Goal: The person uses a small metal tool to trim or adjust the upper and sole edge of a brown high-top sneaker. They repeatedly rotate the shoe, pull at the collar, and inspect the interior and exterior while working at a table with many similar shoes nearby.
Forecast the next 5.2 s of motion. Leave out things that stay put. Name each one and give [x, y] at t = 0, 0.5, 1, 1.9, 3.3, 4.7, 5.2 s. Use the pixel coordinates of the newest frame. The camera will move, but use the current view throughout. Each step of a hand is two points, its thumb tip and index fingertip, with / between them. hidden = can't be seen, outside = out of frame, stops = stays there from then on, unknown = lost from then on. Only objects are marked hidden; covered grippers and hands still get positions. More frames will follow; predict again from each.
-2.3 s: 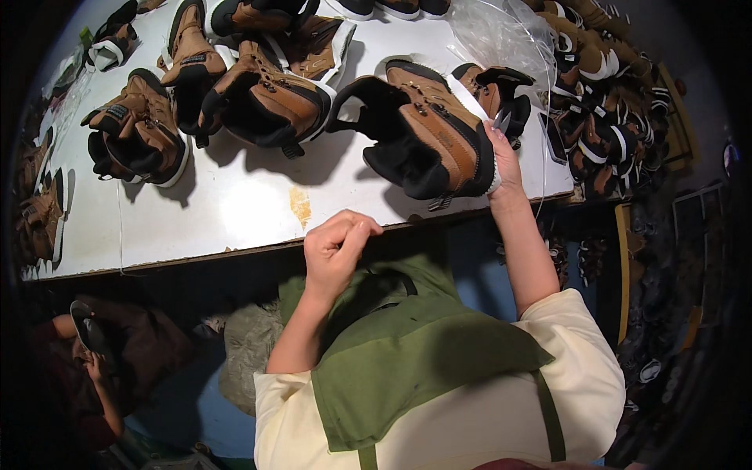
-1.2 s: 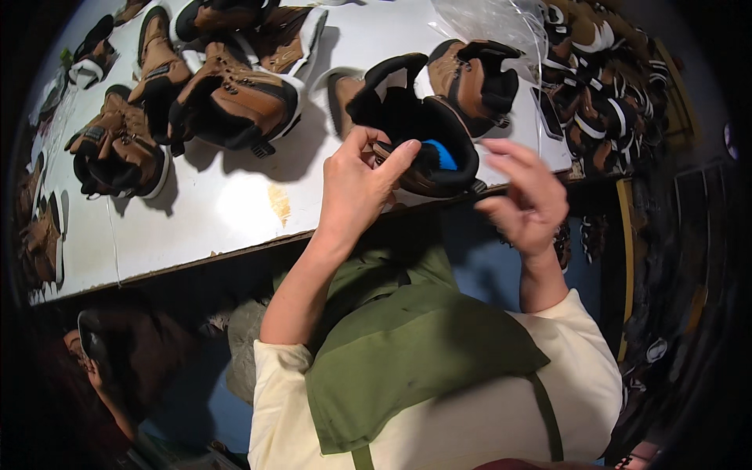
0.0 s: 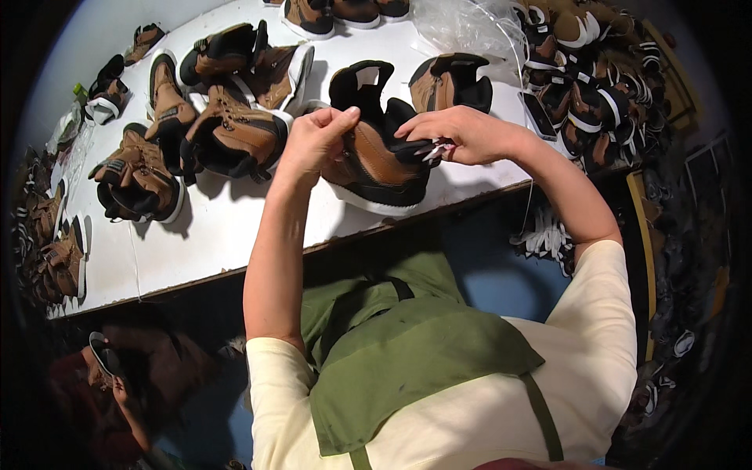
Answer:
brown high-top sneaker: [374, 147] [377, 147] [382, 156] [382, 142] [385, 200] [396, 200] [396, 198]
small metal thread snips: [435, 149] [407, 93] [421, 92] [440, 82] [423, 108] stops
left hand: [354, 107]/[348, 129] [314, 85]/[323, 90] [388, 131]/[363, 115] [376, 152]/[337, 89] [356, 164]/[351, 148] [358, 230]/[346, 190] [376, 232]/[383, 195]
right hand: [432, 153]/[403, 138] [404, 141]/[376, 119] [405, 130]/[373, 107] [408, 113]/[402, 106] [394, 117]/[390, 124] [409, 117]/[395, 122] [411, 118]/[403, 127]

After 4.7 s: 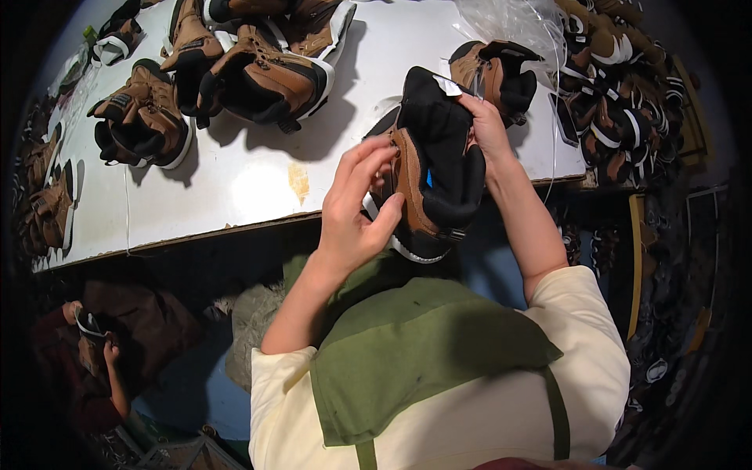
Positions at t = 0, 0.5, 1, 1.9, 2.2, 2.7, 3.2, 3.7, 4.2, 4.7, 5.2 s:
brown high-top sneaker: [429, 174] [436, 172] [412, 134] [420, 139] [411, 128] [405, 135] [385, 144] [381, 143] [386, 141] [382, 149] [377, 144]
small metal thread snips: [476, 89] [477, 90] [467, 207] [505, 179] [475, 200] [440, 129] [409, 105] [397, 102] [400, 109] [472, 107] hidden
left hand: [397, 198]/[394, 154] [415, 204]/[429, 166] [418, 191]/[416, 169] [410, 178]/[395, 147] [439, 200]/[444, 173] [408, 199]/[396, 166] [365, 185]/[339, 132] [359, 171]/[341, 138] [372, 164]/[356, 139] [351, 163]/[346, 163] [357, 166]/[352, 164]
right hand: [457, 93]/[441, 95] [459, 95]/[448, 101] [445, 212]/[449, 185] [477, 182]/[475, 178] [458, 199]/[457, 189] [428, 155]/[411, 125] [380, 136]/[389, 133] [366, 131]/[378, 131] [375, 124]/[368, 126] [448, 106]/[423, 109] [437, 169]/[430, 179]

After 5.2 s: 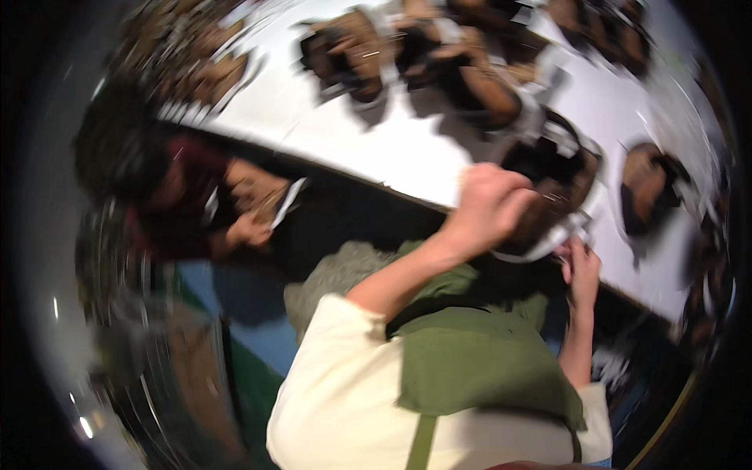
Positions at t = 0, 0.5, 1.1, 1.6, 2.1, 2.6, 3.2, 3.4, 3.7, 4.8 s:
brown high-top sneaker: [546, 186] [554, 185] [575, 193] [577, 188] [577, 185] [573, 188] [572, 194] [577, 192] [583, 186] [586, 183]
left hand: [524, 195]/[520, 191] [537, 215]/[531, 210] [536, 242]/[525, 235] [519, 249]/[508, 240] [518, 246]/[506, 238] [509, 249]/[500, 238] [498, 260]/[491, 247] [499, 262]/[489, 250] stops
right hand: [576, 234]/[566, 240] [595, 221]/[582, 222] [619, 229]/[606, 225] [630, 234]/[617, 227] [631, 232]/[618, 223] [629, 235]/[616, 228] [627, 242]/[614, 228] [630, 243]/[618, 229] stops

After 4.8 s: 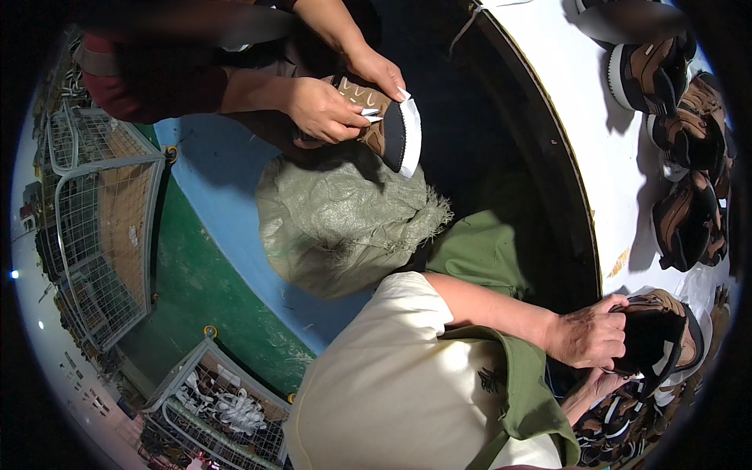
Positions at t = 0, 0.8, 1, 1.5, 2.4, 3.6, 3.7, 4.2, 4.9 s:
brown high-top sneaker: [656, 338] [658, 336] [659, 335] [656, 336] [650, 321] stops
small metal thread snips: [629, 377] [633, 375] [635, 376] [632, 378] hidden [610, 231] [613, 228] [621, 243] [618, 232]
brown high-top sneaker: [369, 120] [369, 120] [369, 120] [369, 120] [369, 120] [509, 295] [526, 293] [527, 303] [528, 287]
left hand: [605, 368]/[606, 355] [606, 367]/[608, 354] [605, 367]/[607, 355] [605, 369]/[607, 356] [577, 274]/[583, 266] [410, 373]/[354, 323] [422, 391]/[368, 339] [410, 380]/[352, 333] [406, 374]/[356, 314]
right hand: [623, 366]/[625, 352] [624, 365]/[626, 352] [624, 365]/[626, 352] [625, 359]/[628, 347] [656, 370]/[658, 362] [584, 240]/[580, 175] [588, 241]/[585, 175] [594, 255]/[603, 196] [603, 239]/[597, 190]

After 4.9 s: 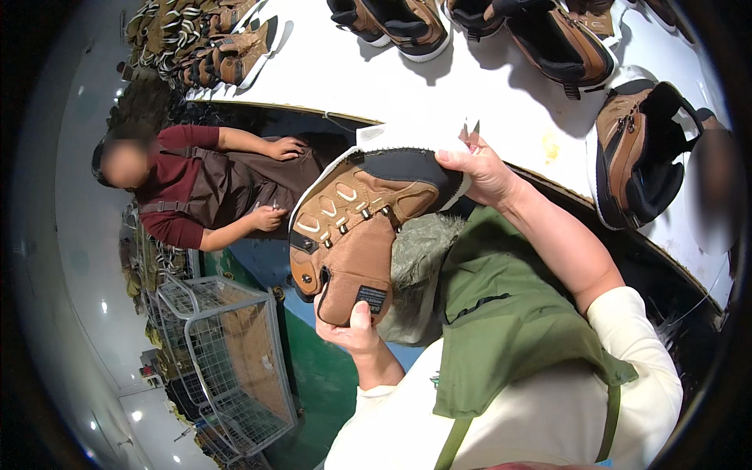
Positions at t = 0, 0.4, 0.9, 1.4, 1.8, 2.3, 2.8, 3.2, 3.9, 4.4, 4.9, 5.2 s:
brown high-top sneaker: [364, 220] [369, 214] [369, 213] [370, 212] [372, 210] [383, 212] [392, 210] [394, 209] [395, 208] [382, 209] [378, 210] [373, 215]
left hand: [359, 303]/[333, 281] [354, 300]/[332, 276] [352, 297]/[332, 271] [353, 294]/[333, 270] [354, 291]/[334, 265] [332, 270]/[333, 250] [326, 270]/[332, 249] [329, 270]/[335, 249] [338, 272]/[341, 250] [377, 285]/[357, 265] [389, 284]/[362, 266] [394, 285]/[360, 266]
right hand: [439, 157]/[421, 137] [438, 152]/[422, 143] [439, 150]/[422, 142] [441, 149]/[428, 143] [442, 146]/[429, 142] [434, 146]/[430, 153] [426, 149]/[424, 151] [428, 144]/[423, 149] [433, 145]/[428, 145] [441, 147]/[449, 157] [447, 148]/[462, 157] [447, 147]/[460, 158]

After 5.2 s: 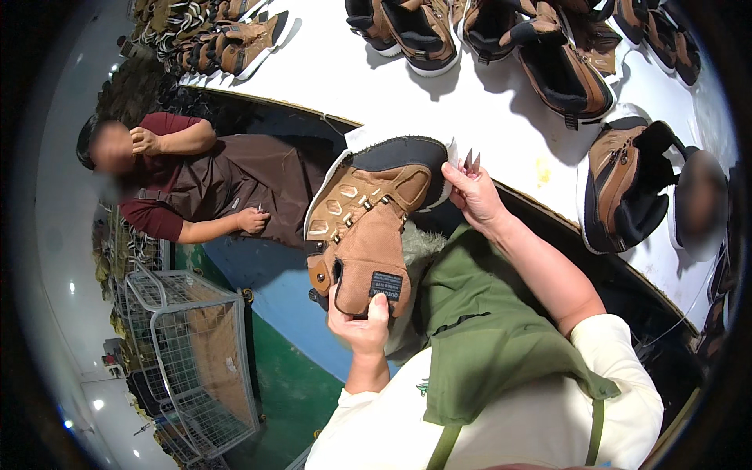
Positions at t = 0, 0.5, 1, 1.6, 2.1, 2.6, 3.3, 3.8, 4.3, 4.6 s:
brown high-top sneaker: [626, 184] [626, 184] [626, 184] [626, 184] [626, 184] [626, 184] [626, 184] [626, 184] [626, 184] [638, 166]
small metal thread snips: [471, 164] [474, 163] [473, 164] [463, 168] [477, 183] [477, 227] [478, 238] [514, 285] [657, 274] [657, 250]
brown high-top sneaker: [369, 221] [368, 221] [372, 222] [370, 219] [346, 207] [314, 198] [315, 199] [261, 174] stops
left hand: [381, 294]/[347, 273] [396, 296]/[355, 276] [392, 293]/[354, 272] [366, 281]/[348, 265] [342, 263]/[330, 250] [324, 240]/[314, 233] [319, 234]/[309, 226] [351, 193]/[328, 179] [652, 229]/[668, 199] [655, 211]/[642, 188]
right hand: [444, 162]/[455, 175] [447, 163]/[457, 175] [447, 163]/[457, 178] [438, 165]/[451, 181] [449, 184]/[449, 173] [456, 230]/[454, 227] [456, 245]/[455, 240] [492, 294]/[491, 283] [648, 261]/[636, 256] [655, 234]/[646, 227]

